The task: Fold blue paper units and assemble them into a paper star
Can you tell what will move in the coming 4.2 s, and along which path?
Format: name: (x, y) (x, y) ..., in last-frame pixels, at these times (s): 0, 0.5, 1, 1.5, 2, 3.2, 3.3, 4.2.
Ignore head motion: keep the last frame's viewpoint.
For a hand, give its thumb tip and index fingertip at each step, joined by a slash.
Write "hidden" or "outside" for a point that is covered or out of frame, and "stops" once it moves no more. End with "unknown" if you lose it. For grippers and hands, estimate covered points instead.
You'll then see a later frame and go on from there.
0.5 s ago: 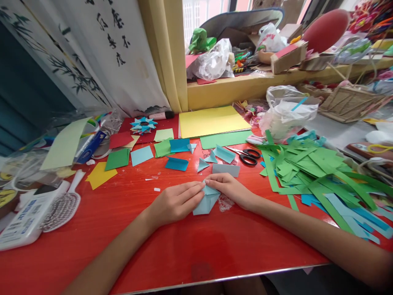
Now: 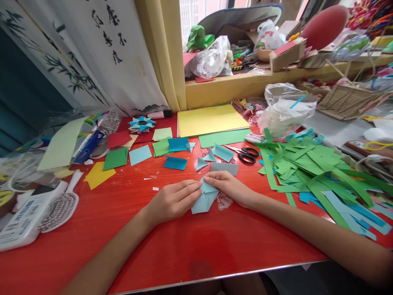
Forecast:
light blue folded origami paper: (204, 197) (205, 197) (205, 198) (206, 199) (205, 198) (203, 196) (203, 192) (195, 183)
left hand: (193, 200)/(204, 195) (192, 200)/(204, 195) (192, 200)/(204, 196) (197, 197)/(203, 194) (199, 189)/(201, 187) (198, 186)/(195, 191) (196, 185)/(194, 190) (195, 183)/(194, 182)

